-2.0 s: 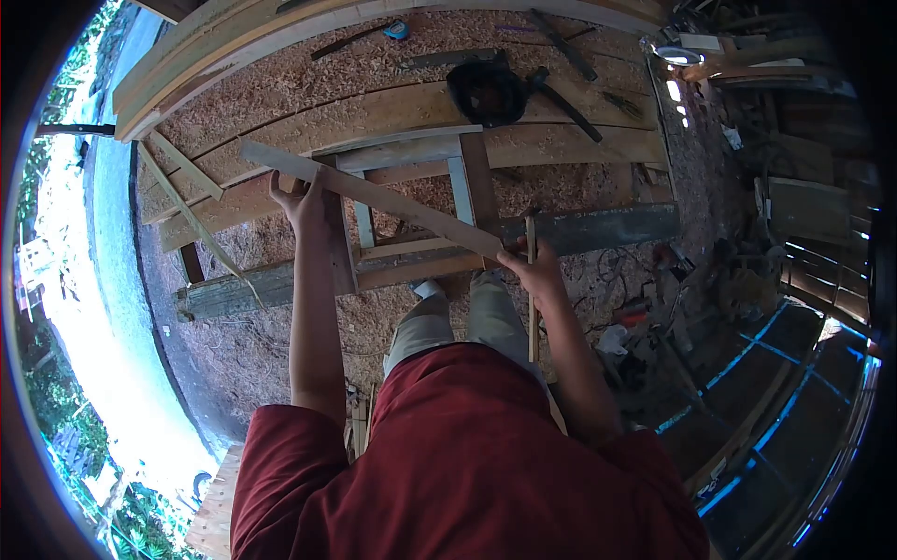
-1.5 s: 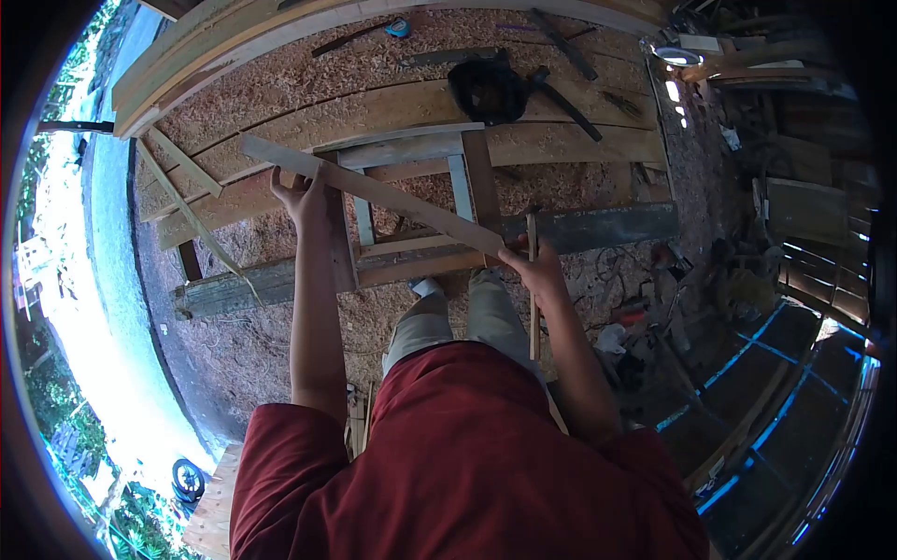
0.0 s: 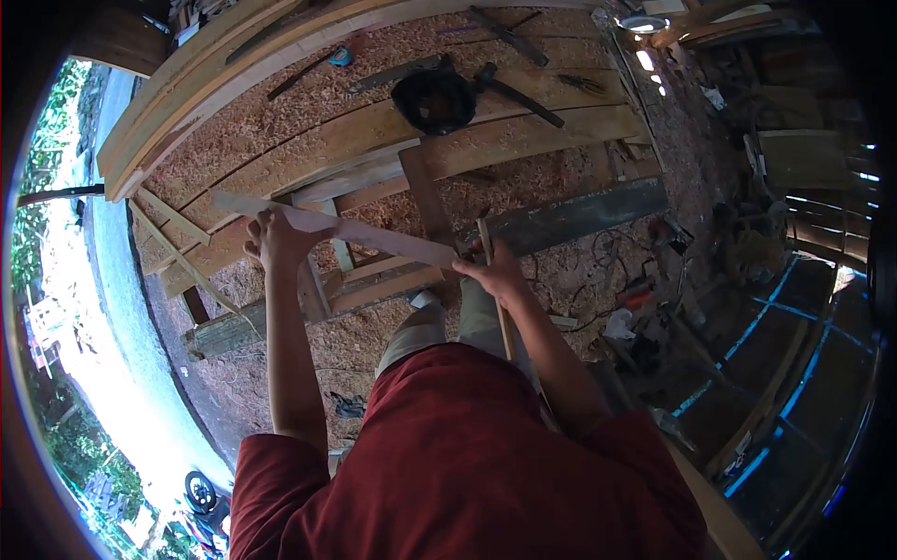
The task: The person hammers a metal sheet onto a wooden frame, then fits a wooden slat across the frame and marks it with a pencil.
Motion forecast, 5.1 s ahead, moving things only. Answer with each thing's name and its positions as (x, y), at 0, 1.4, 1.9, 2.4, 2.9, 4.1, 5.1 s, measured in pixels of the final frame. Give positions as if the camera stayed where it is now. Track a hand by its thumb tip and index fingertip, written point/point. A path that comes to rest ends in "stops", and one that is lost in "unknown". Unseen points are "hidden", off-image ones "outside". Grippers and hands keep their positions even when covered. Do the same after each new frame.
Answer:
long wooden slat: (336, 227) (338, 231) (324, 219) (328, 224) (327, 224) (312, 244) (297, 233)
small hammer with light wooden handle: (496, 283) (511, 178) stops
purple striped pencil: (455, 29) (455, 29) (448, 28) (469, 44) (556, 240) (353, 258) (354, 238)
left hand: (332, 236)/(280, 211) (334, 239)/(275, 197) (337, 233)/(273, 195) (338, 233)/(271, 197) (338, 232)/(278, 205) (327, 246)/(280, 217) (258, 218)/(269, 228)
right hand: (455, 263)/(476, 248) (495, 96)/(496, 89) (457, 33)/(453, 24) (473, 47)/(476, 42) (550, 234)/(556, 229) (342, 273)/(342, 260) (346, 263)/(351, 250)

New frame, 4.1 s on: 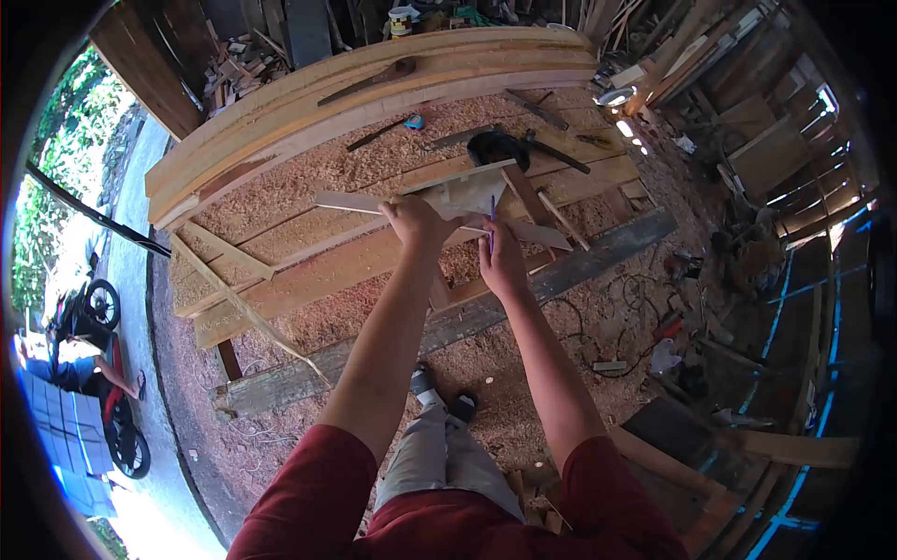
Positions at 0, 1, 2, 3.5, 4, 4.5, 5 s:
long wooden slat: (448, 218) (430, 213) (410, 205) (406, 212) (411, 209) (393, 209) (392, 205)
purple striped pencil: (492, 224) (477, 209) (458, 197) (470, 210) (404, 143) (379, 219) (380, 228)
left hand: (459, 225)/(409, 203) (383, 205)/(396, 212) (398, 238)/(407, 208) (460, 236)/(431, 219) (455, 236)/(432, 216) (444, 235)/(426, 223) (440, 235)/(424, 225)
right hand: (482, 238)/(486, 222) (484, 230)/(485, 224) (464, 223)/(468, 214) (493, 219)/(480, 222) (418, 149)/(413, 150) (387, 214)/(384, 218) (389, 226)/(387, 230)

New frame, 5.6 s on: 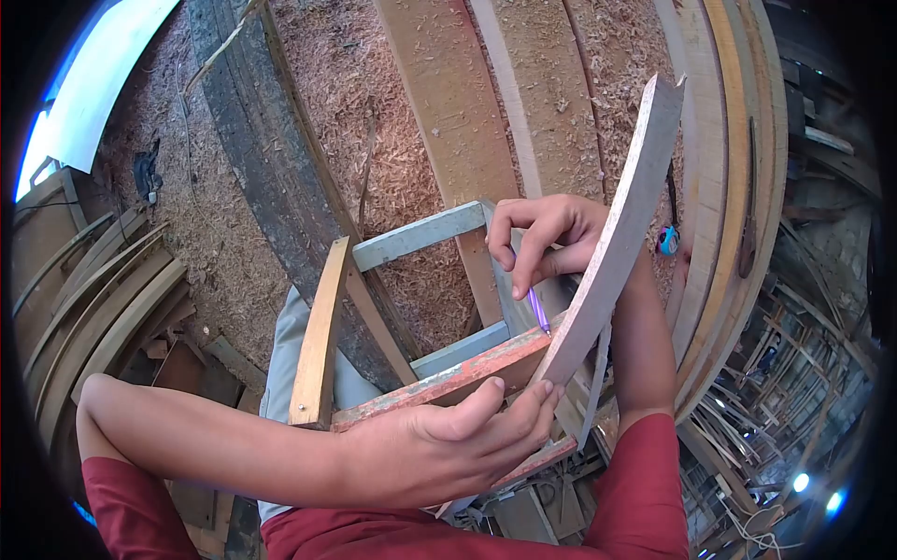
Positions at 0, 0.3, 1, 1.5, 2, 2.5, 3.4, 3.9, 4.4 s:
purple striped pencil: (534, 301) (535, 300) (537, 308) (536, 303) (538, 305) (539, 304) (561, 290) (580, 274) (546, 297)
left hand: (482, 459)/(526, 413) (479, 454)/(526, 412) (484, 449)/(521, 411) (486, 449)/(526, 412) (487, 452)/(529, 415) (488, 446)/(529, 413) (486, 454)/(554, 413) (488, 448)/(559, 412) (484, 449)/(517, 416)
right hand: (529, 296)/(524, 293) (534, 292)/(526, 291) (530, 297)/(523, 298) (529, 294)/(528, 296) (528, 293)/(529, 295) (531, 294)/(527, 297) (563, 288)/(552, 284) (608, 250)/(576, 280) (551, 281)/(533, 283)

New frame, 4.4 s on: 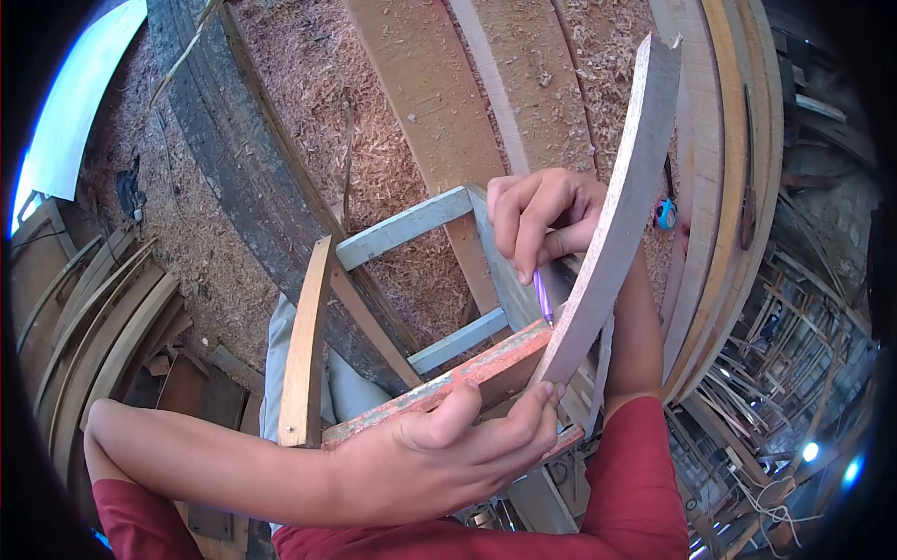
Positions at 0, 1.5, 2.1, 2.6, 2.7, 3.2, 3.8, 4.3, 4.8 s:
purple striped pencil: (540, 291) (554, 290) (566, 268) (545, 298) (542, 299) (546, 296) (570, 266) (541, 302) (553, 295)
left hand: (483, 457)/(517, 421) (480, 454)/(512, 423) (484, 456)/(546, 414) (486, 456)/(535, 418) (486, 457)/(538, 416) (485, 458)/(556, 418) (482, 463)/(557, 421) (489, 460)/(523, 418) (486, 454)/(529, 414)
right hand: (545, 273)/(525, 276) (558, 272)/(537, 276) (579, 248)/(558, 258) (563, 290)/(531, 277) (561, 293)/(530, 280) (567, 292)/(532, 279) (583, 248)/(561, 255) (551, 283)/(528, 282) (551, 281)/(544, 280)

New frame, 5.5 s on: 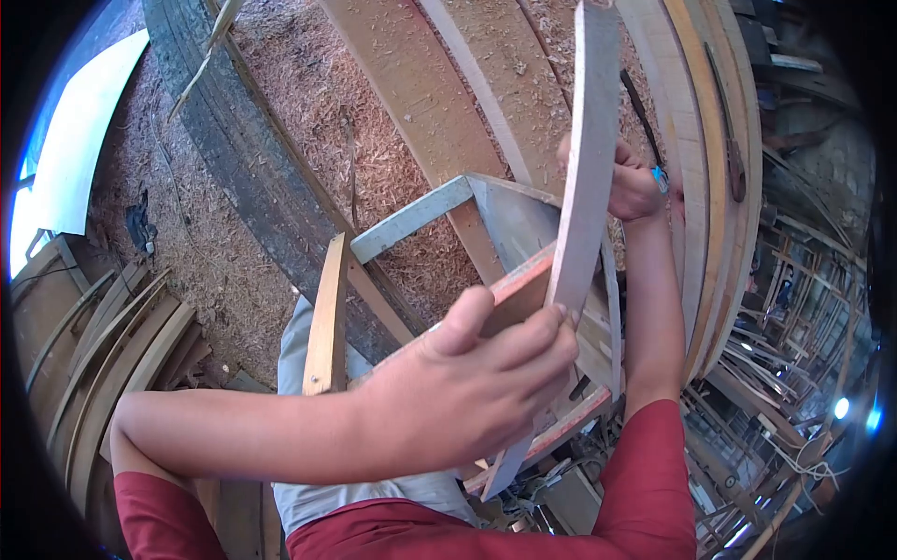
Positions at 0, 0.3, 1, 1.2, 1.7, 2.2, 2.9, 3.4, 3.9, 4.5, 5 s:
long wooden slat: (577, 259) (575, 311) (555, 464) outside hidden hidden outside (381, 384) (417, 356) (442, 346) (449, 341)
purple striped pencil: (659, 258) (694, 270) (598, 476) outside outside outside outside (571, 513) (608, 416) (590, 382) (587, 379)
left hand: (508, 409)/(544, 363) (516, 416)/(563, 377) (187, 553)/(197, 552) (136, 547)/(139, 542) unknown
right hand: (594, 161)/(583, 156) (695, 274)/(671, 302) (548, 477)/(562, 486) outside outside outside outside/(580, 554) (571, 514)/(573, 493) (564, 389)/(575, 374) (533, 352)/(562, 355) (534, 351)/(562, 354)

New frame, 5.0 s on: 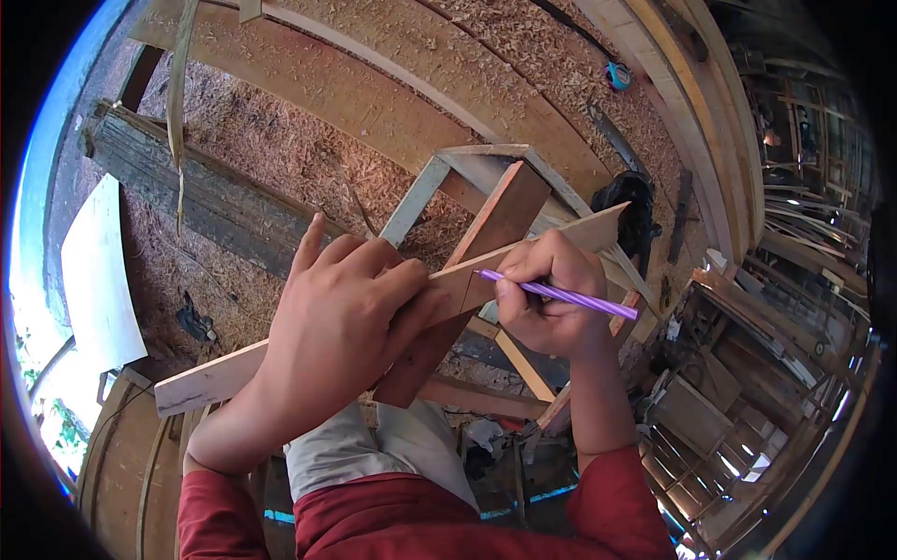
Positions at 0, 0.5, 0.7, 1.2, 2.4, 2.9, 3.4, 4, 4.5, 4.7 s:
long wooden slat: (421, 301) (424, 299) (425, 298) (427, 295) (430, 291) (431, 290) (440, 304) (498, 262) (491, 254) (515, 269)
purple striped pencil: (556, 293) (557, 291) (558, 292) (559, 288) (559, 290) (558, 291) (738, 370) (609, 287) (617, 289) hidden
left hand: (429, 301)/(407, 289) (429, 301)/(410, 288) (430, 300)/(410, 286) (432, 298)/(410, 286) (428, 296)/(409, 289) (426, 295)/(407, 289) (451, 309)/(414, 308) (463, 314)/(423, 313) (467, 305)/(440, 286) (501, 307)/(471, 290)
right hand: (497, 284)/(523, 278) (498, 281)/(523, 277) (500, 281)/(525, 277) (499, 278)/(524, 275) (499, 278)/(523, 271) (500, 276)/(522, 272) (740, 354)/(722, 354) (608, 287)/(604, 291) (614, 294)/(627, 288) (639, 278)/(649, 271)

